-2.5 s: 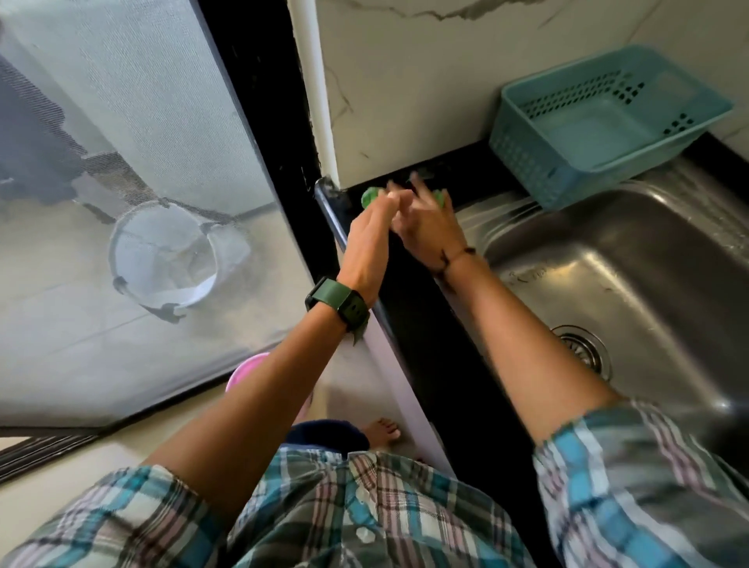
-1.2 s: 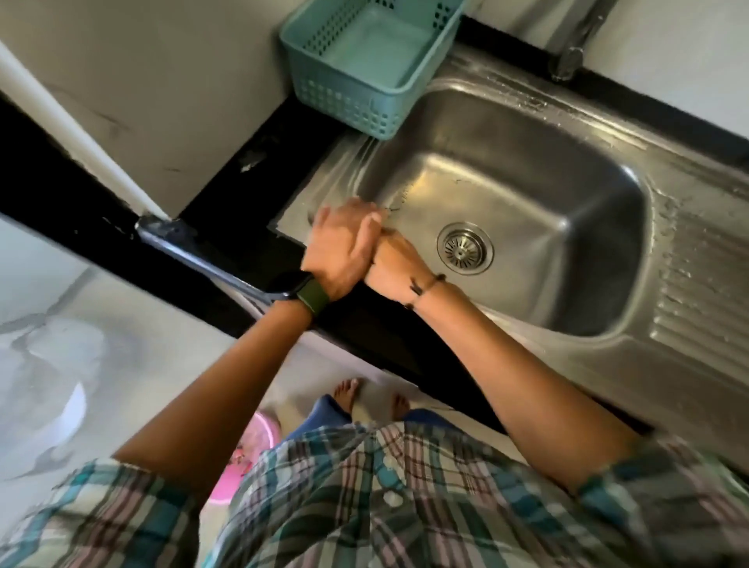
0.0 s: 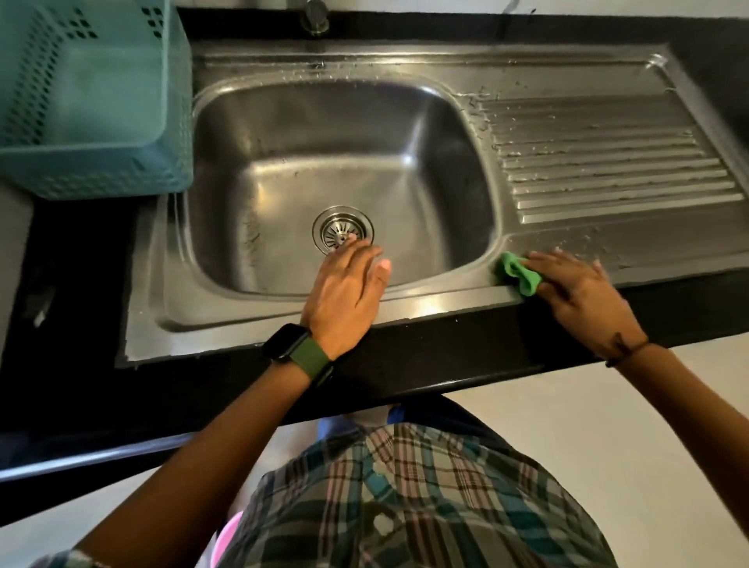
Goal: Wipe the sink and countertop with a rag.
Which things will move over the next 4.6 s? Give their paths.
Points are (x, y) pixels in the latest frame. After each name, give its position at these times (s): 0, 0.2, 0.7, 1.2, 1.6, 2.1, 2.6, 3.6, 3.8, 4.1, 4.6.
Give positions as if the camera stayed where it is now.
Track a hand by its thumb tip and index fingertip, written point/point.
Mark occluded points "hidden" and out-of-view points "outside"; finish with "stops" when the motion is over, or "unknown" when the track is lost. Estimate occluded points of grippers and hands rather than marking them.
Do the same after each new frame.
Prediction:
green cleaning rag: (523, 274) (439, 283) (534, 275) (529, 259) (638, 265) (633, 261) outside (680, 282) (557, 320) (571, 316) (527, 243)
left hand: (381, 260)/(380, 247) (384, 254)/(383, 240) (481, 262)/(467, 243) (519, 230)/(506, 211) (573, 251)/(543, 222) (627, 238)/(607, 224) (634, 247)/(605, 236) (583, 256)/(574, 254) (564, 249)/(566, 263) (561, 242)/(562, 255) (506, 255)/(520, 205)
right hand: (537, 285)/(520, 258) (418, 303)/(412, 281) (548, 279)/(534, 255) (488, 290)/(479, 254) (654, 265)/(636, 249) (596, 273)/(583, 250) outside (678, 300)/(665, 284) (543, 346)/(532, 333) (572, 345)/(558, 326) (486, 278)/(480, 242)

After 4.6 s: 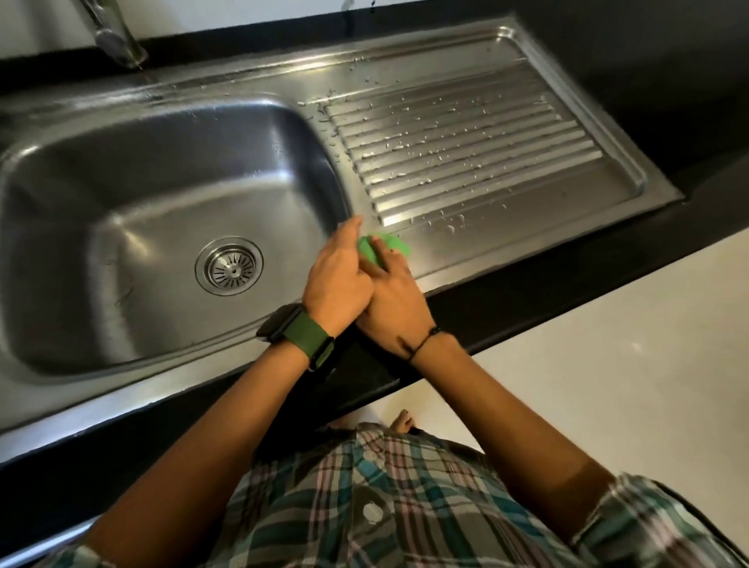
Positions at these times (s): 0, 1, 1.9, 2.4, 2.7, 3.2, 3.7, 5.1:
green cleaning rag: (382, 248) (467, 199) (503, 184) (550, 170) (546, 170) (566, 158) (615, 160) (583, 144)
left hand: (355, 268)/(362, 212) (391, 241)/(384, 205) (478, 214)/(471, 173) (509, 207)/(509, 168) (539, 205)/(543, 165) (537, 201)/(531, 166) (536, 196)/(522, 167) (509, 186)/(483, 155)
right hand: (346, 294)/(337, 256) (462, 222)/(453, 195) (492, 198)/(492, 187) (555, 176)/(546, 174) (507, 208)/(512, 178) (535, 190)/(536, 172) (589, 182)/(605, 169) (572, 171)/(567, 146)

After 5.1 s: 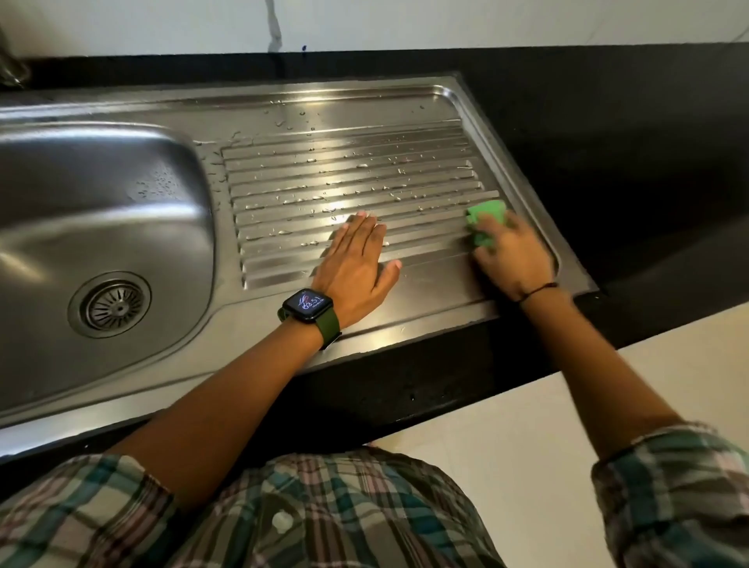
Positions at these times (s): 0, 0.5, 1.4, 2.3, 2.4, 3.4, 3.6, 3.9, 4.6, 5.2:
green cleaning rag: (487, 220) (458, 218) (312, 228) (253, 254) (262, 270) (281, 276) (265, 261) (226, 190) (212, 147) (217, 162)
left hand: (394, 259)/(379, 220) (353, 255)/(336, 218) (317, 242)/(305, 212) (229, 224)/(241, 207) (228, 228)/(237, 208) (188, 230)/(208, 218) (186, 230)/(207, 216) (186, 230)/(198, 215) (199, 229)/(196, 209) (206, 210)/(191, 189)
right hand: (481, 246)/(480, 218) (402, 254)/(378, 227) (314, 248)/(315, 215) (272, 288)/(246, 250) (291, 284)/(260, 265) (302, 300)/(269, 281) (276, 287)/(244, 258) (243, 206)/(216, 177) (211, 162)/(205, 137) (218, 180)/(213, 150)

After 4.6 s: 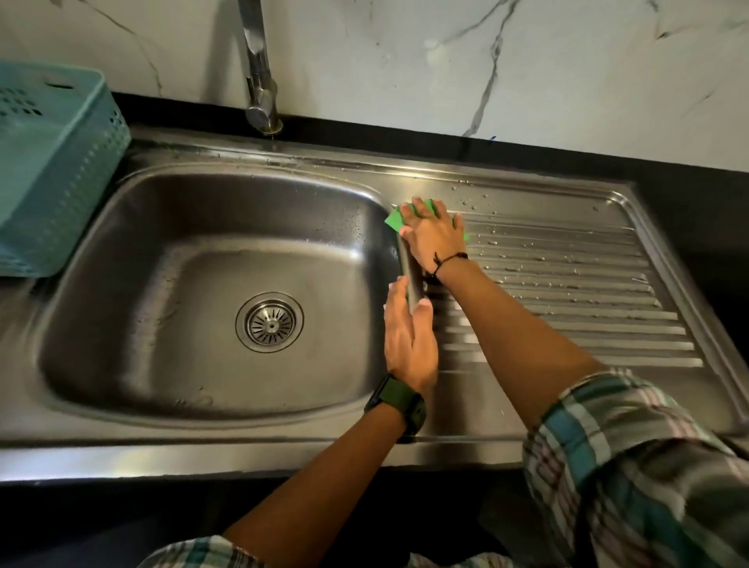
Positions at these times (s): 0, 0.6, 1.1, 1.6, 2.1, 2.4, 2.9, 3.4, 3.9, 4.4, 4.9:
green cleaning rag: (415, 217) (420, 233) (444, 263) (440, 216) (477, 295) (463, 253) (516, 279) (467, 277) (565, 286) (471, 271) (514, 271)
left hand: (419, 300)/(402, 273) (424, 282)/(400, 254) (432, 277)/(404, 251) (451, 280)/(422, 252) (453, 279)/(422, 252) (462, 285)/(436, 252) (462, 287)/(437, 257) (449, 277)/(424, 251) (463, 285)/(439, 254) (458, 255)/(437, 230) (469, 259)/(448, 231)
right hand: (407, 228)/(404, 204) (412, 246)/(411, 218) (434, 286)/(433, 250) (436, 223)/(433, 198) (463, 319)/(456, 282) (458, 261)/(453, 232) (527, 305)/(501, 268) (427, 293)/(421, 266) (574, 306)/(558, 276) (450, 305)/(433, 274) (507, 293)/(494, 262)

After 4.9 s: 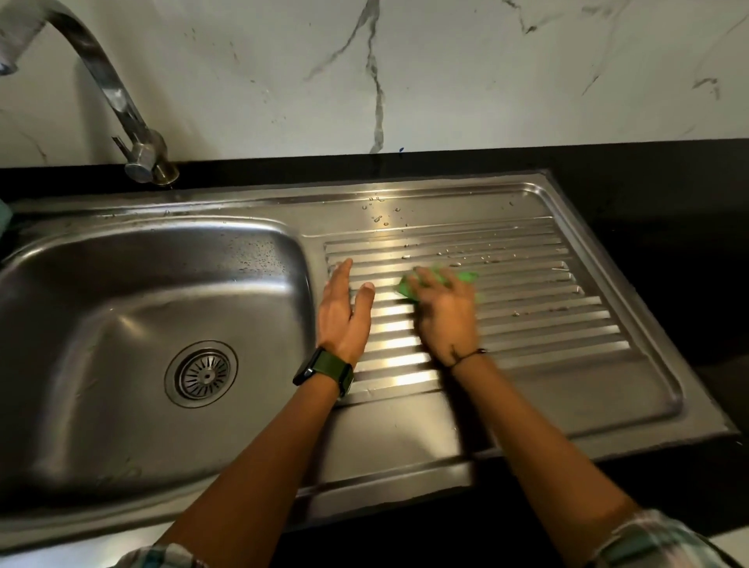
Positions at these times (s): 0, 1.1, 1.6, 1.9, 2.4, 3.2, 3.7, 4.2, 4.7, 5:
green cleaning rag: (428, 282) (472, 261) (379, 255) (508, 245) (391, 244) (404, 239) (376, 242) (455, 231) (323, 231) (363, 233)
left hand: (366, 282)/(350, 255) (352, 251)/(340, 230) (349, 251)/(337, 229) (343, 251)/(332, 229) (340, 252)/(323, 228) (346, 252)/(329, 230) (351, 251)/(326, 226) (345, 253)/(320, 227) (334, 250)/(301, 229) (342, 252)/(315, 228)
right hand: (424, 307)/(407, 277) (487, 282)/(463, 251) (369, 280)/(349, 254) (511, 263)/(501, 235) (404, 258)/(377, 234) (413, 263)/(389, 243) (353, 259)/(343, 239) (472, 249)/(448, 222) (312, 256)/(304, 246) (374, 254)/(345, 230)

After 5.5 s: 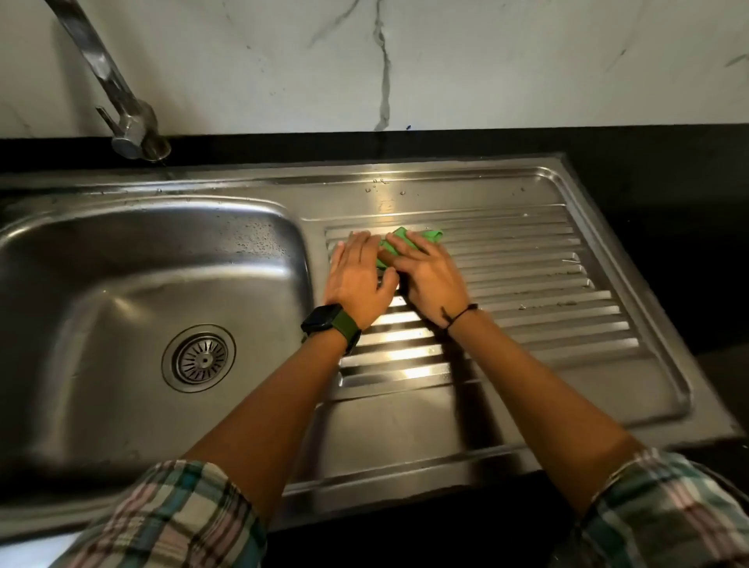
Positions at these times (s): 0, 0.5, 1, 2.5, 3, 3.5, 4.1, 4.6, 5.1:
green cleaning rag: (405, 244) (436, 270) (465, 295) (602, 319) (603, 328) (521, 323) (497, 313) (499, 296) (604, 291)
left hand: (390, 267)/(377, 232) (404, 278)/(403, 243) (407, 283)/(408, 254) (445, 317)/(444, 282) (439, 309)/(427, 288) (448, 306)/(428, 287) (435, 306)/(424, 284) (443, 306)/(430, 282) (442, 299)/(436, 278)
right hand: (406, 274)/(378, 245) (428, 299)/(407, 270) (467, 319)/(446, 293) (589, 335)/(580, 300) (600, 351)/(566, 326) (517, 339)/(489, 323) (495, 330)/(467, 310) (480, 323)/(457, 301) (586, 304)/(564, 277)

